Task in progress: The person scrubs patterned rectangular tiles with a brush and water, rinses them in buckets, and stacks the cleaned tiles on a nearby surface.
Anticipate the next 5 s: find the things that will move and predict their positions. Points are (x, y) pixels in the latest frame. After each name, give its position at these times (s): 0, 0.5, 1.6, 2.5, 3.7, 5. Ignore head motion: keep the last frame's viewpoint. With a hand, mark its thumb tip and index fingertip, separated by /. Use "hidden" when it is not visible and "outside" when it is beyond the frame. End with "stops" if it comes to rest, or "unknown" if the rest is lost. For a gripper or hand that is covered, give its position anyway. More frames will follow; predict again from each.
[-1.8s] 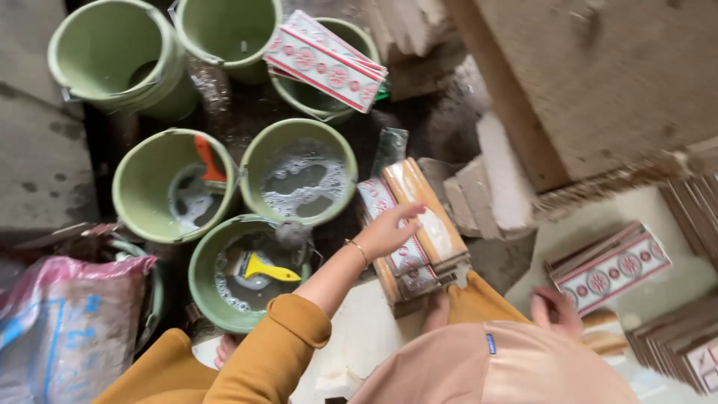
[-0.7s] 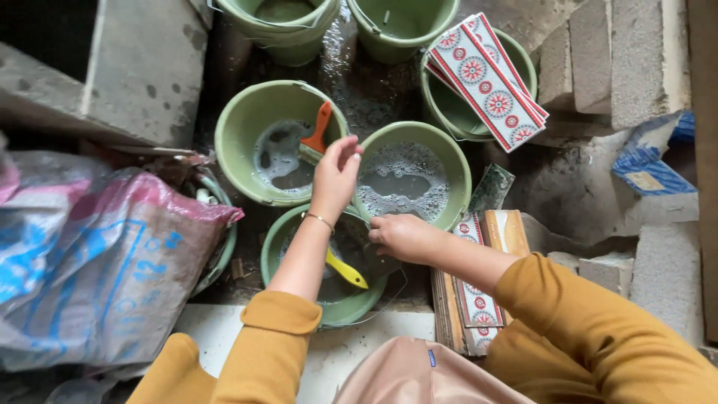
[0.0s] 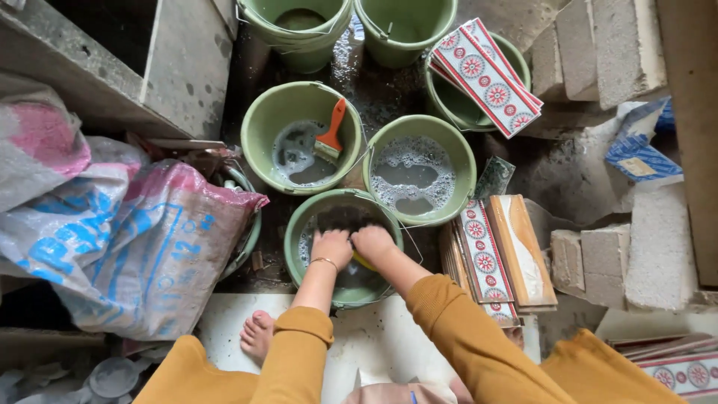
red and white patterned tile: (482, 252) (482, 252) (478, 236) (510, 256) (271, 144) (274, 147)
orange-handled brush: (331, 131) (331, 131) (331, 131) (331, 131) (328, 147) (310, 159)
gray scrubbing cloth: (341, 223) (367, 215) (385, 220) hidden hidden hidden
left hand: (347, 240)/(349, 235) (374, 214)/(367, 203) (398, 244)/(409, 228) (380, 224)/(384, 192) (266, 153)/(253, 131) (266, 138)/(261, 126)
right hand: (356, 247)/(360, 243) (376, 235)/(375, 225) (459, 260)/(476, 243) (511, 246)/(508, 208) (344, 144)/(342, 139) (305, 163)/(305, 151)

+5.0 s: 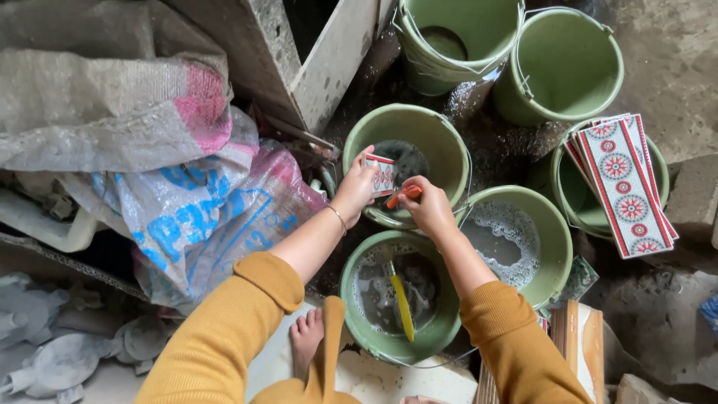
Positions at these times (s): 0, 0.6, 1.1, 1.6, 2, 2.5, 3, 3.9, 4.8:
red and white patterned tile: (380, 175) (392, 174) (398, 178) (396, 172) (396, 171) (393, 172) (389, 166) (392, 177) (396, 172)
orange-handled brush: (404, 195) (416, 190) (410, 194) (425, 184) (430, 189) (423, 195) (431, 178) (440, 174) (443, 171)
left hand: (375, 163)/(373, 146) (391, 159)/(391, 145) (396, 169)/(396, 150) (397, 143)/(401, 142) (397, 143)/(402, 139) (392, 142)/(400, 138) (398, 150)/(391, 140) (394, 142)/(400, 142) (388, 167)/(398, 145)
right hand: (399, 199)/(403, 186) (424, 189)/(429, 188) (404, 204)/(405, 193) (433, 190)/(439, 187) (443, 204)/(452, 203) (431, 211)/(438, 209) (446, 191)/(452, 186) (466, 195)/(473, 191) (460, 194)/(467, 193)

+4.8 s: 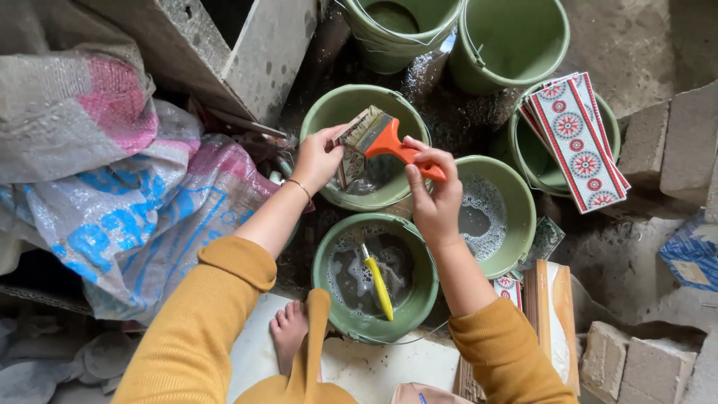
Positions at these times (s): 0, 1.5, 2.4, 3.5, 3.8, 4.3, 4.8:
red and white patterned tile: (352, 151) (352, 145) (359, 155) (338, 144) (340, 147) (343, 162) (342, 150)
orange-handled brush: (389, 143) (395, 155) (419, 148) (382, 139) (381, 164) (379, 149) (375, 168)
left hand: (344, 148)/(352, 124) (344, 144)/(343, 136) (355, 145)/(358, 135) (327, 121)/(337, 127) (332, 123)/(340, 130) (333, 122)/(340, 128) (336, 131)/(332, 126)
right hand: (408, 164)/(415, 162) (418, 159)/(424, 154) (443, 162)/(450, 161) (418, 143)/(419, 136) (409, 163)/(411, 161) (425, 158)/(428, 154) (379, 170)/(380, 164)

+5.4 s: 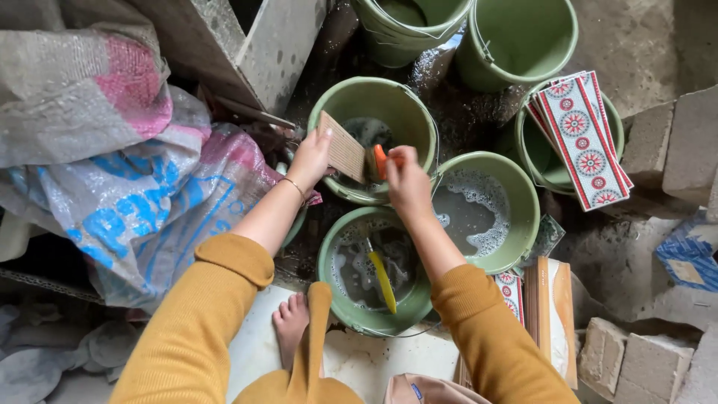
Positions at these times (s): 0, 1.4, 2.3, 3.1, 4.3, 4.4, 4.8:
red and white patterned tile: (343, 148) (365, 154) (351, 149) (348, 143) stops
orange-handled brush: (379, 162) (420, 122) (381, 165) (386, 171) (390, 154) (392, 164) (392, 167)
left hand: (334, 128)/(330, 128) (357, 151)/(360, 128) (346, 140)/(344, 129) (336, 123)/(337, 120) (342, 116)/(349, 133) (343, 114)/(346, 132) (343, 120)/(347, 125)
right hand: (388, 161)/(392, 154) (460, 137)/(465, 133) (392, 169)/(390, 162) (411, 176)/(413, 174) (438, 162)/(436, 158) (432, 170)/(432, 166) (426, 175)/(427, 170)

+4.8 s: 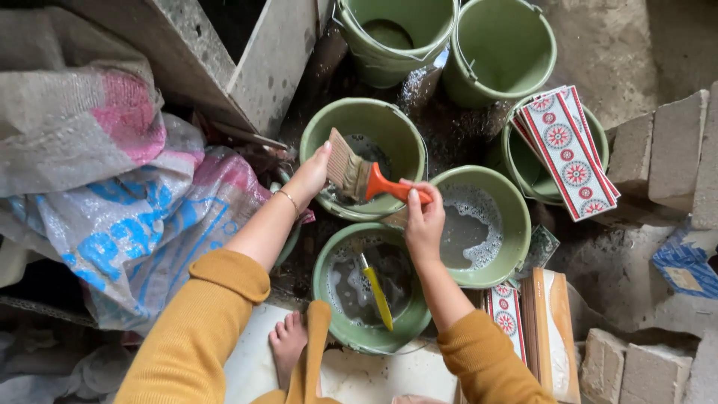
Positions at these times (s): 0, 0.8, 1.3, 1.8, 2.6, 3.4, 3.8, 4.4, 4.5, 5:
red and white patterned tile: (340, 159) (339, 158) (340, 162) (354, 168) (377, 260) (363, 244) (367, 254) (374, 243) (373, 245) (366, 244)
orange-handled brush: (381, 184) (381, 180) (378, 179) (403, 182) stops
yellow-handled brush: (376, 292) (376, 292) (376, 292) (372, 282) (420, 323) (398, 286) (388, 282) (390, 312) (389, 319) (385, 326)
left hand: (332, 140)/(337, 145) (343, 156)/(334, 144) (329, 155)/(326, 141) (340, 161)/(340, 129) (389, 254)/(381, 239) (349, 253)/(351, 249) (327, 264)/(357, 248) (362, 235)/(357, 235) (362, 236)/(357, 236) (354, 216)/(352, 216)
right hand: (414, 190)/(415, 186) (412, 191)/(413, 187) (383, 178)/(389, 166) (360, 319)/(367, 282) (433, 328)/(423, 306) (404, 302)/(399, 282) (395, 309)/(388, 289) (395, 336)/(391, 322) (395, 341)/(391, 325) (394, 349)/(390, 335)

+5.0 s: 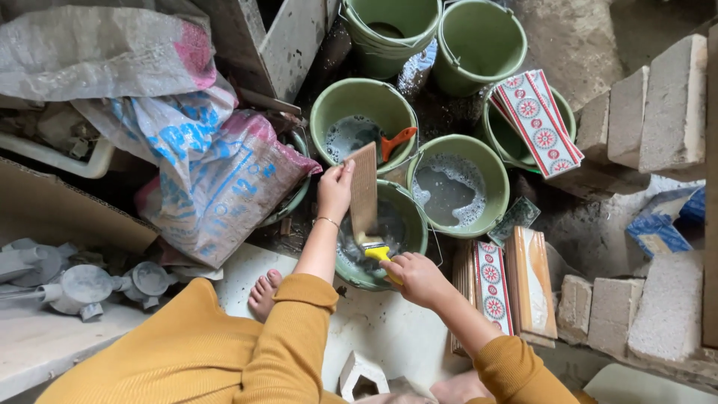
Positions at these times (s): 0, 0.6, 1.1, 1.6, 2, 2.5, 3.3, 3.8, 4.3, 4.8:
red and white patterned tile: (362, 191) (369, 165) (399, 167) (378, 188) (377, 185) (382, 184) stops
yellow-handled brush: (378, 254) (379, 258) (390, 258) (434, 189) (438, 183) (414, 189) (449, 184) (405, 191) (411, 212) (409, 216)
left hand: (352, 164)/(351, 169) (321, 138)/(339, 138) (357, 137)/(357, 152) (333, 166)/(345, 177) (377, 201)/(361, 177) stops
right hand: (386, 277)/(383, 265) (384, 273)/(380, 260) (395, 263)/(391, 252) (456, 198)/(451, 185) (454, 198)/(448, 185) (433, 202)/(426, 191) (465, 202)/(458, 191) (419, 207)/(414, 195) (422, 228)/(417, 219) (428, 226)/(425, 216)

